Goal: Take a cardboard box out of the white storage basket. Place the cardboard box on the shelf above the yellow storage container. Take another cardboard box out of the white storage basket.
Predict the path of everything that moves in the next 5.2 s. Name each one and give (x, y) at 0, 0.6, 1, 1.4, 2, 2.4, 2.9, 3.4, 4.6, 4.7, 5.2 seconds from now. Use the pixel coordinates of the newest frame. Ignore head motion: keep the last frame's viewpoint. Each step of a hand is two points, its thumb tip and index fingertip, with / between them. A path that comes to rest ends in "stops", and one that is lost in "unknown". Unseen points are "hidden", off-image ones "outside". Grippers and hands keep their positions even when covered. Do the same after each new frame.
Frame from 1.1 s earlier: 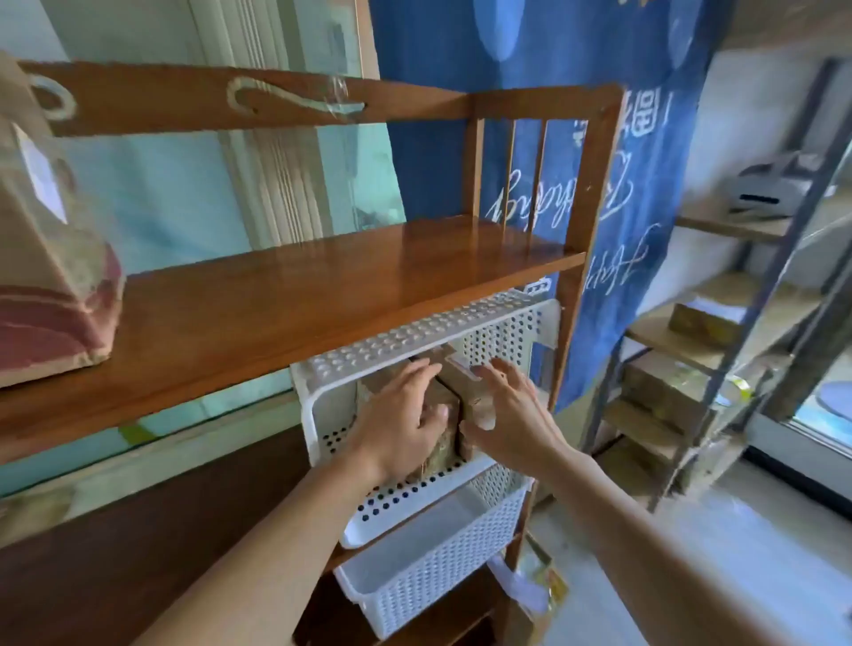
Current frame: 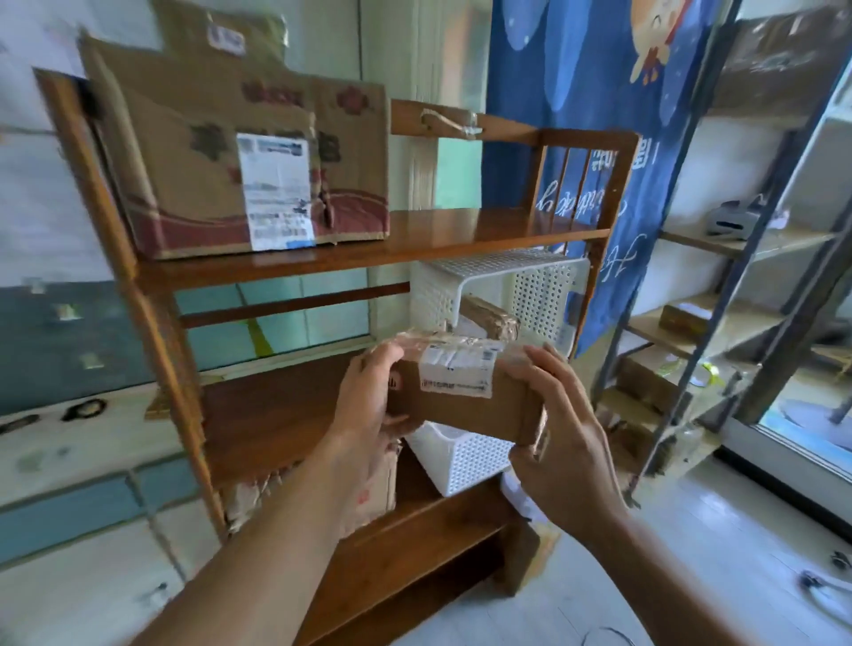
small cardboard box with red-printed tape and white label: (463, 386) outside outside hidden hidden outside outside stops
crumpled taped cardboard box with white label: (486, 322) (486, 322) (486, 322) (486, 322) (486, 322) (486, 322) (486, 322) (486, 322) (516, 334) (541, 340) (501, 346)
left hand: (402, 345)/(403, 350) outside unknown
right hand: (517, 441)/(510, 364) outside outside unknown

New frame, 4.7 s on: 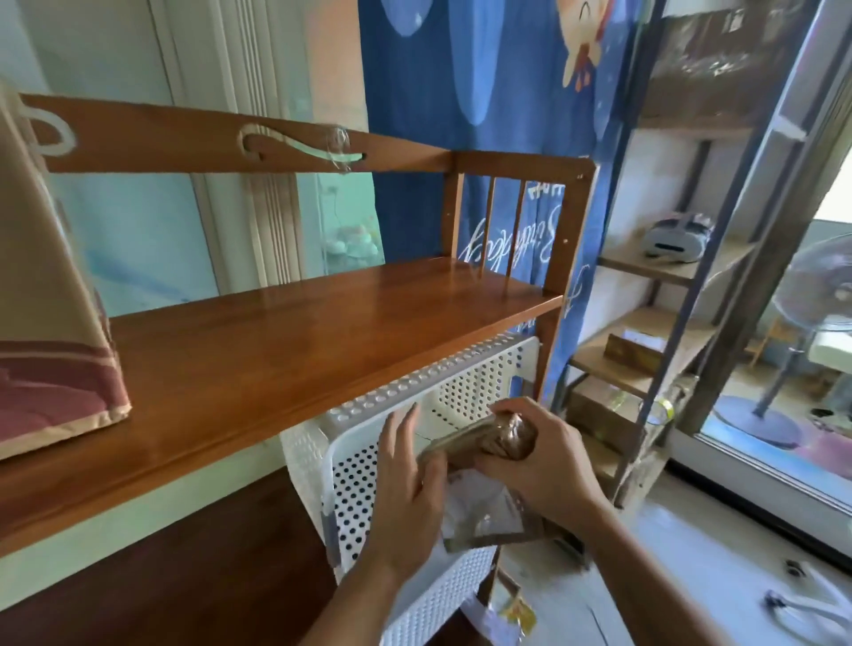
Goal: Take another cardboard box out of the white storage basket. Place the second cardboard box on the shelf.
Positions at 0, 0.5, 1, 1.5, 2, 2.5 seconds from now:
crumpled taped cardboard box with white label: (485, 487) outside hidden hidden hidden hidden
left hand: (442, 441)/(420, 397) outside unknown
right hand: (475, 466)/(488, 415) outside/(503, 608) unknown

